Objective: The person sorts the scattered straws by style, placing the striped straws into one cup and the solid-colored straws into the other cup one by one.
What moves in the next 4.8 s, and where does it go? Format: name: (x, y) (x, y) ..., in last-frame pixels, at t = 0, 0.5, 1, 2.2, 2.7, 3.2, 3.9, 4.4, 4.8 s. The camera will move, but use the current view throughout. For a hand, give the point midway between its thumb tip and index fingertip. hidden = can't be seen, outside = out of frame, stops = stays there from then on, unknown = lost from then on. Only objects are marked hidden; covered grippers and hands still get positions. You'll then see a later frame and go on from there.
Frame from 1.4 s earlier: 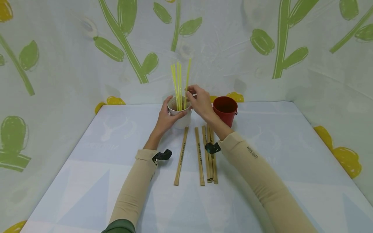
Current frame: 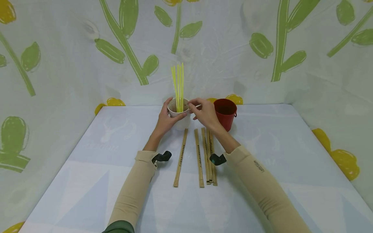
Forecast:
left hand: (177, 106) (177, 105) (177, 106) (179, 103) (185, 122) (185, 134) (186, 147) (185, 146) (185, 144)
right hand: (187, 104) (188, 118) (194, 117) (219, 103) (222, 106) stops

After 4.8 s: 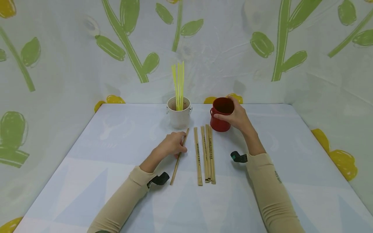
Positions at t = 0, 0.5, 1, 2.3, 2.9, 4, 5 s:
brown paper-wrapped straw: (180, 157) (179, 157) (180, 157) (190, 143) (197, 123) (209, 86) (219, 80)
left hand: (185, 143) (186, 143) (186, 142) (192, 130) (196, 111) (208, 80) (219, 75)

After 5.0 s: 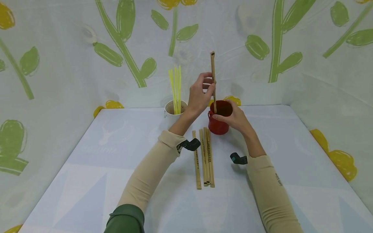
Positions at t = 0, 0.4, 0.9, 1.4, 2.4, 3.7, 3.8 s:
brown paper-wrapped straw: (214, 83) (217, 92) (219, 94) (221, 95) (216, 97) stops
left hand: (214, 78) (216, 87) (218, 91) (221, 93) (215, 97) (205, 110) (204, 112)

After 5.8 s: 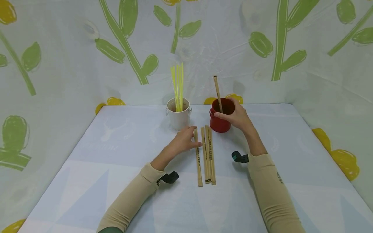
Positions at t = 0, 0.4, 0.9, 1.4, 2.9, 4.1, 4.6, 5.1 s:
brown paper-wrapped straw: (198, 157) (198, 157) (197, 158) (192, 157) (190, 157) (191, 153) (196, 148) (198, 144)
left hand: (199, 137) (199, 141) (198, 147) (196, 148) (194, 143) (198, 136) (199, 131) (199, 129)

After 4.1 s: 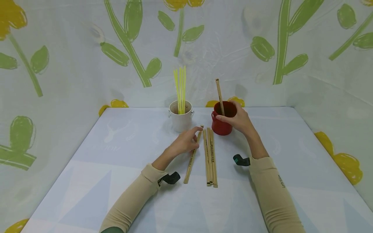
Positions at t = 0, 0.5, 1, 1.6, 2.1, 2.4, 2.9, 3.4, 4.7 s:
brown paper-wrapped straw: (194, 155) (198, 150) (200, 146) (204, 138) (210, 130) (210, 125) (212, 118) (213, 104) (219, 78)
left hand: (200, 138) (201, 133) (201, 131) (205, 124) (209, 120) (211, 117) (211, 112) (212, 100) (219, 77)

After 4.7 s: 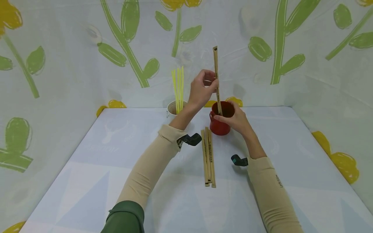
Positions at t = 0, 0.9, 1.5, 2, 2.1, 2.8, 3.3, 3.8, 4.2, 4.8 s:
brown paper-wrapped straw: (217, 78) (217, 91) (216, 93) (213, 98) stops
left hand: (216, 77) (216, 89) (215, 93) (212, 96) (212, 96) (207, 105) (207, 115) (204, 122) (203, 126) (203, 131)

